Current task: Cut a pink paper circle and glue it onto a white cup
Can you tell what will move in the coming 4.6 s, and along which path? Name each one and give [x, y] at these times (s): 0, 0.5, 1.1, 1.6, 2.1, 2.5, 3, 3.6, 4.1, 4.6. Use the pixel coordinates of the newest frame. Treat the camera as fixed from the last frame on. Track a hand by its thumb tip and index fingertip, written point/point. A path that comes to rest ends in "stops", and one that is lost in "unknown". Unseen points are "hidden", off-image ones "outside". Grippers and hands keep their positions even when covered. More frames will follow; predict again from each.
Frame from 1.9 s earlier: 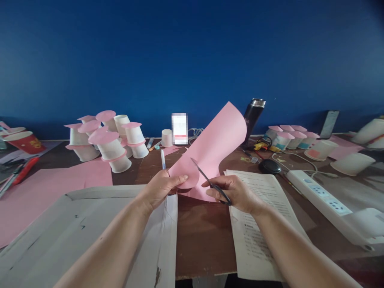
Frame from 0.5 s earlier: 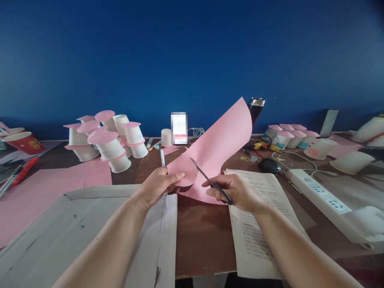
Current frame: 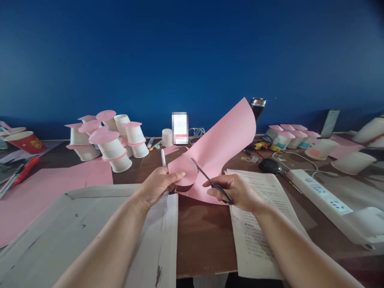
pink paper sheet: [218, 147] [218, 150] [214, 153] [217, 159] [219, 158] [220, 157] [220, 157] [219, 158] [220, 160] [220, 163]
left hand: [187, 174]/[189, 173] [186, 173]/[187, 174] [190, 169]/[190, 171] [193, 173]/[194, 174] [194, 173]/[195, 175] [193, 172]/[196, 177] [193, 172]/[194, 179] [193, 172]/[192, 180] [192, 172]/[188, 180] [191, 171]/[189, 178]

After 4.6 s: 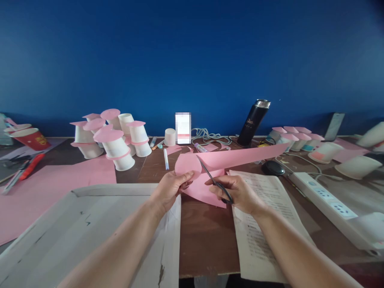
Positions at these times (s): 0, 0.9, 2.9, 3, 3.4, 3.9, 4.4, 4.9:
black-handled scissors: [214, 181] [219, 175] [210, 186] [211, 187] [210, 183] [210, 177] [207, 181] [204, 182]
pink paper sheet: [223, 164] [205, 163] stops
pink paper circle: hidden [190, 169] [189, 176] [189, 175] [181, 170] [177, 158] stops
left hand: [195, 172]/[193, 179] [198, 175]/[197, 175] [182, 180]/[190, 169] [181, 180]/[189, 169] [180, 173]/[184, 170] [182, 168]/[180, 168] stops
right hand: [210, 188]/[205, 185] [213, 179]/[211, 180] [205, 189]/[201, 191] [205, 188]/[201, 190] [202, 189]/[201, 181] [204, 183]/[202, 172] [201, 186]/[196, 178] [200, 187]/[195, 181]

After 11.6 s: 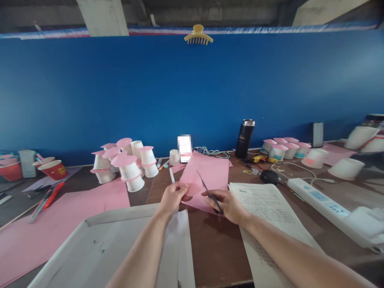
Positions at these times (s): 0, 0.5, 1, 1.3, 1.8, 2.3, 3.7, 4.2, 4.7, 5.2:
left hand: [189, 184]/[189, 189] [188, 183]/[187, 191] [186, 181]/[185, 190] [186, 181]/[185, 189] [186, 182]/[185, 189] [185, 181]/[186, 181] [186, 182]/[187, 185] stops

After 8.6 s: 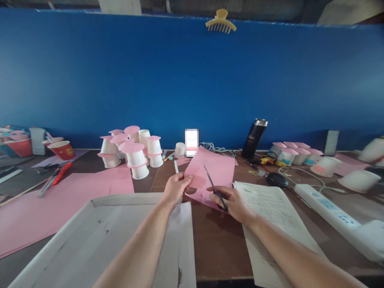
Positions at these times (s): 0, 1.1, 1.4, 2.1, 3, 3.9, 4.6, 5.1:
pink paper circle: [195, 176] [194, 176] [194, 173] [186, 174] [188, 173] [190, 175] stops
left hand: [193, 175]/[192, 180] [193, 176]/[192, 179] [191, 174]/[189, 177] [188, 172]/[188, 168] [189, 172]/[190, 170] [192, 173]/[191, 173] stops

